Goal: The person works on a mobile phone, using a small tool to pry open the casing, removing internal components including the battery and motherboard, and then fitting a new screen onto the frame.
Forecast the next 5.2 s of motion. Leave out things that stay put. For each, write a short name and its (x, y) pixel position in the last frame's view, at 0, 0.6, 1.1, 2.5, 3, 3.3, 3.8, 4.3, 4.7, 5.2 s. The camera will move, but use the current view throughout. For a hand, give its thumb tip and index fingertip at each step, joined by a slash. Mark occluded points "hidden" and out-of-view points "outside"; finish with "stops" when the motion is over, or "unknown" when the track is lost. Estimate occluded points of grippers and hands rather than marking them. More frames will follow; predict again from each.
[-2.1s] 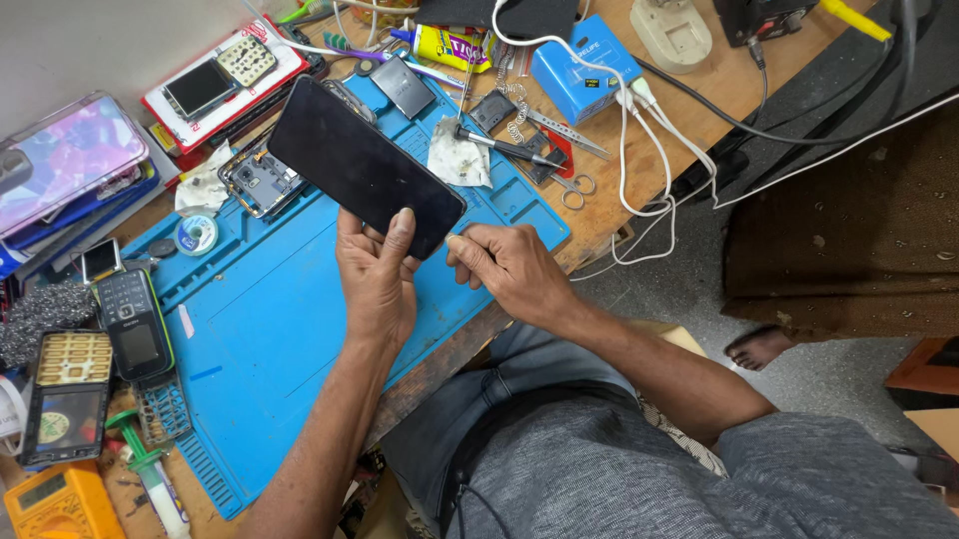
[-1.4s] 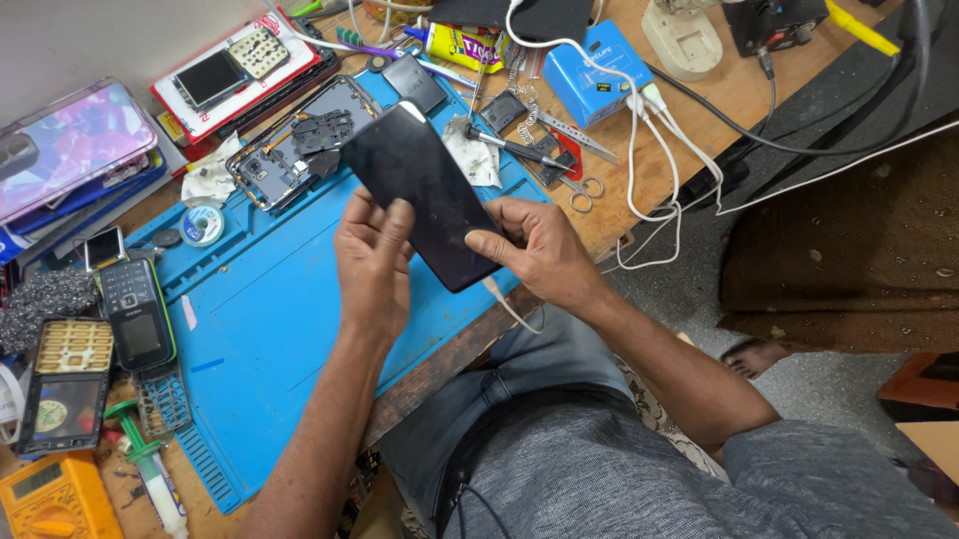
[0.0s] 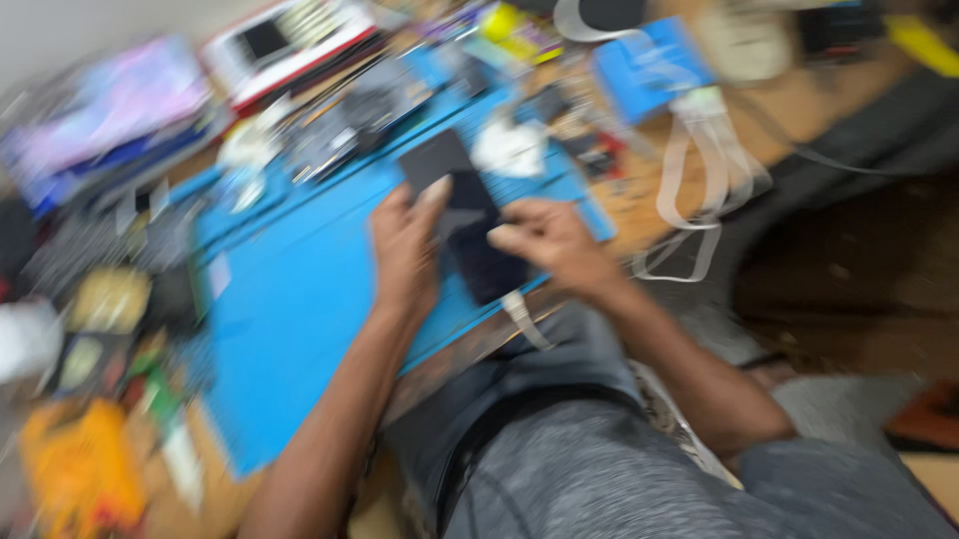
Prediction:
black smartphone with open back: (465, 214) (457, 219) (462, 225) (483, 234) (469, 238) stops
white charging cable: (527, 325) (546, 336) (555, 340) (546, 343) (535, 346) stops
left hand: (441, 189)/(444, 183) (437, 190)/(432, 175) (428, 185)/(433, 172) (457, 195)/(457, 173) (424, 187)/(441, 172) (415, 189)/(440, 181) stops
right hand: (497, 238)/(493, 226) (488, 239)/(485, 230) (495, 245)/(492, 235) (516, 206)/(505, 202) (499, 232)/(491, 226) (486, 235)/(483, 231) stops

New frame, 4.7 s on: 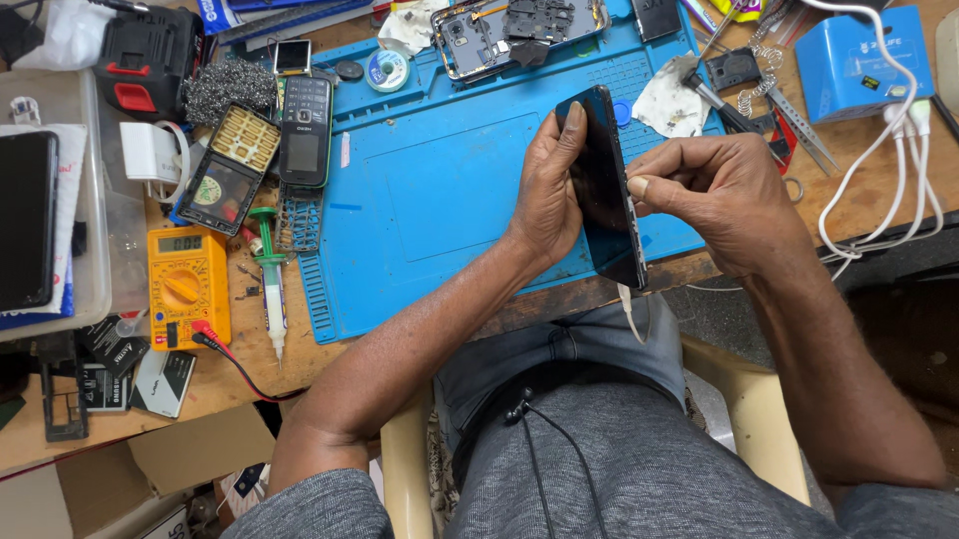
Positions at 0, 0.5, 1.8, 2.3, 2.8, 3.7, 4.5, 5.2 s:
black smartphone with open back: (604, 187) (600, 186) (638, 142) (631, 144) (634, 138) (626, 136) (633, 117) (599, 148)
white charging cable: (631, 322) (631, 322) (652, 297) (639, 306) (656, 304) (639, 297) (658, 280) (606, 313)
left hand: (571, 110)/(599, 120) (569, 114)/(599, 124) (609, 134)/(627, 126) (597, 129)/(624, 142) (590, 127)/(622, 127) (585, 118)/(620, 114) (588, 123)/(578, 67) (557, 121)/(633, 93)
right hand: (634, 190)/(630, 180) (631, 186)/(629, 180) (653, 201)/(657, 179) (645, 204)/(654, 166) (666, 176)/(664, 158) (648, 188)/(652, 160) (653, 170)/(657, 137) (633, 107)/(628, 61)

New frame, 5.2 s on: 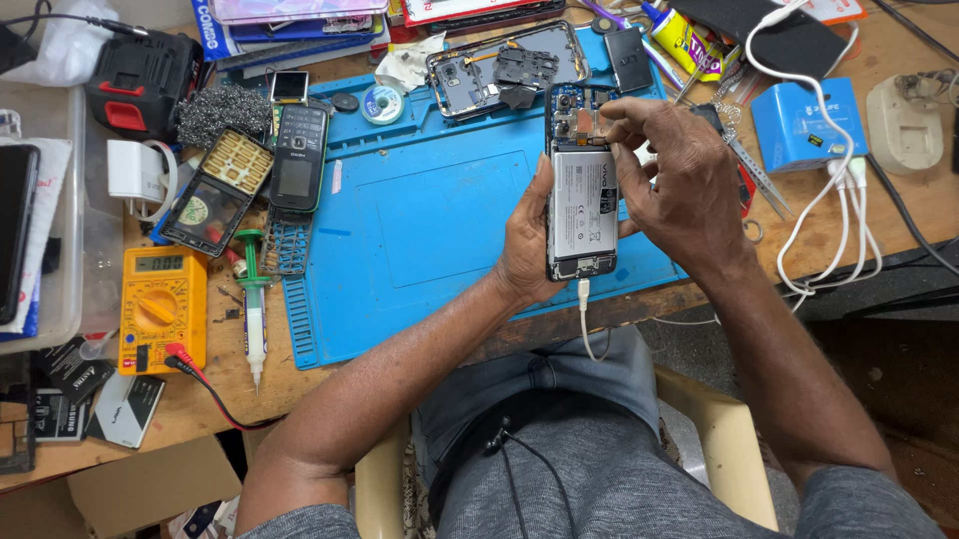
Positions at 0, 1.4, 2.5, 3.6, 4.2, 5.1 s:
black smartphone with open back: (581, 183) (584, 181) (573, 172) (623, 135) (628, 140) (482, 74)
white charging cable: (586, 337) (587, 332) (589, 326) (611, 308) (611, 310) (732, 327)
left hand: (543, 155)/(611, 135) (546, 163)/(607, 155) (534, 146)/(594, 134) (605, 209)/(607, 187) (607, 213)/(605, 200) (468, 88)/(470, 53)
right hand: (612, 147)/(610, 107) (628, 163)/(614, 135) (618, 172)/(614, 127) (637, 208)/(633, 181) (630, 217)/(633, 187) (613, 257)/(598, 267)

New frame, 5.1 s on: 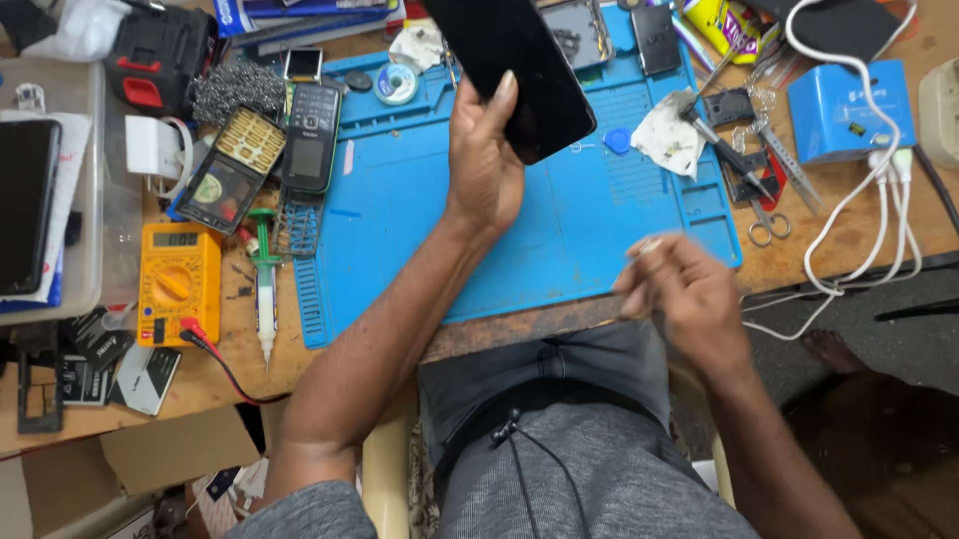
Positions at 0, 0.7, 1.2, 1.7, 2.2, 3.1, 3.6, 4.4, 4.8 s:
black smartphone with open back: (512, 67) (569, 160) (572, 162) (581, 165) (583, 172) (582, 170) (587, 173) (572, 162) (557, 141)
white charging cable: (764, 332) (685, 314) (679, 315) (676, 327) (664, 319) (659, 323) (660, 324) (663, 322) (639, 332)
left hand: (498, 82)/(500, 46) (520, 122)/(613, 122) (534, 126)/(608, 132) (550, 136)/(605, 129) (548, 135)/(616, 149) (553, 143)/(606, 143) (559, 143)/(613, 147) (533, 127)/(610, 133) (535, 118)/(560, 96)
right hand: (640, 256)/(624, 266) (615, 104)/(613, 94) (599, 114)/(599, 103) (596, 121)/(597, 102) (610, 131)/(604, 114) (595, 167)/(599, 123) (583, 174)/(596, 130) (575, 191)/(605, 130) (577, 215)/(603, 160)

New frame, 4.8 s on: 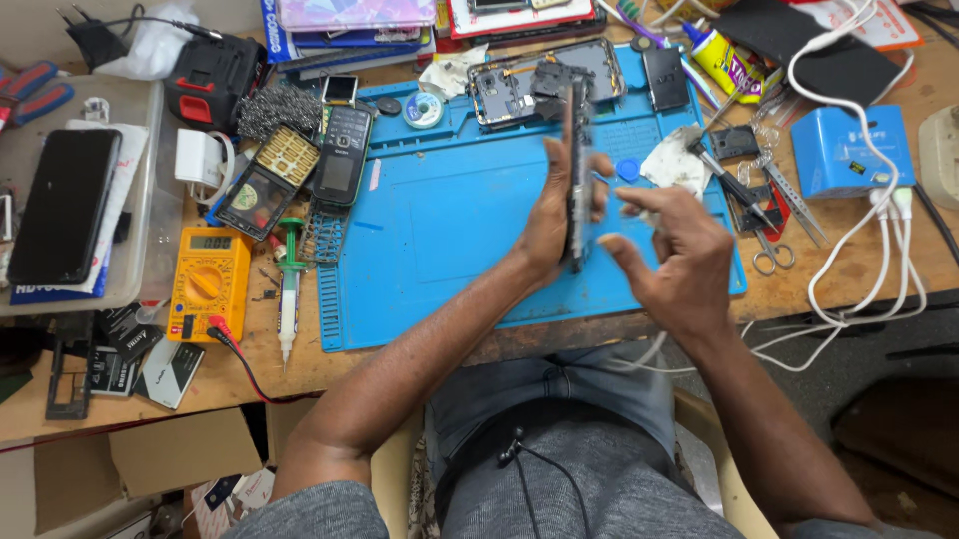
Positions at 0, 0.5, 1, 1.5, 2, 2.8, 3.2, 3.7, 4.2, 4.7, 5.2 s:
black smartphone with open back: (578, 168) (609, 139) (583, 134) (576, 134) (623, 150) (654, 159) (654, 159) (651, 160) (619, 179) (644, 158) (639, 156)
white charging cable: (653, 352) (678, 315) (659, 349) (658, 355) (641, 335) (635, 335) (636, 335) (636, 333) (627, 344) (632, 330) (633, 326)
left hand: (559, 146)/(582, 127) (606, 164)/(617, 162) (584, 156)/(592, 154) (592, 165)/(591, 155) (623, 184)/(626, 181) (630, 214)/(628, 211) (628, 212)/(628, 210) (611, 188)/(631, 204) (621, 172)/(613, 178) (637, 190)/(631, 189) (624, 178)/(626, 182)
right hand: (595, 237)/(622, 187) (709, 179)/(686, 154) (629, 220)/(644, 211) (626, 218)/(640, 216) (670, 208)/(670, 192) (669, 213)/(670, 199) (669, 213)/(669, 200) (669, 212)/(665, 199) (642, 236)/(640, 215) (664, 219)/(662, 197) (662, 210)/(652, 194)

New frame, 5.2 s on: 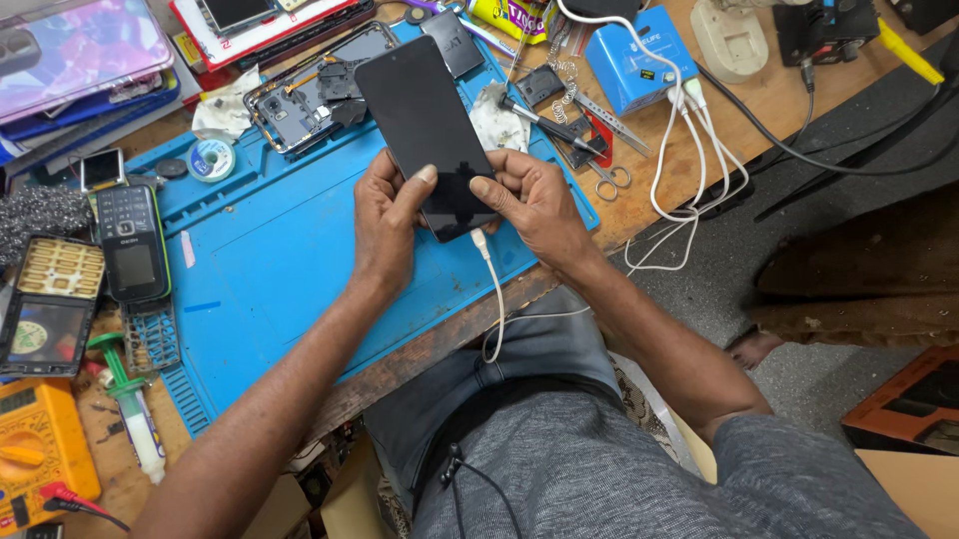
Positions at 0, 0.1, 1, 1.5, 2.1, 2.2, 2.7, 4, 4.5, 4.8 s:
black smartphone with open back: (429, 139) (423, 142) (424, 154) (428, 155) (426, 195) (423, 195) (416, 195) (410, 184) (422, 179) (409, 177)
white charging cable: (501, 307) (501, 310) (500, 319) (496, 316) (507, 337) (501, 336) (486, 342) (485, 333) (493, 326) (481, 333)
left hand: (425, 168)/(431, 169) (404, 160)/(428, 166) (375, 168)/(416, 200) (390, 169)/(417, 199) (337, 148)/(354, 126) (346, 152)/(354, 127) (338, 150)/(348, 123) (350, 144)/(336, 113) (284, 181)/(262, 154) outside
right hand: (474, 185)/(463, 169) (470, 187)/(460, 170) (467, 199)/(461, 185) (477, 187)/(462, 183) (477, 210)/(462, 214) (474, 214)/(457, 215) (470, 221)/(452, 216) (471, 212)/(458, 189) (469, 211)/(455, 192) (458, 211)/(445, 192)

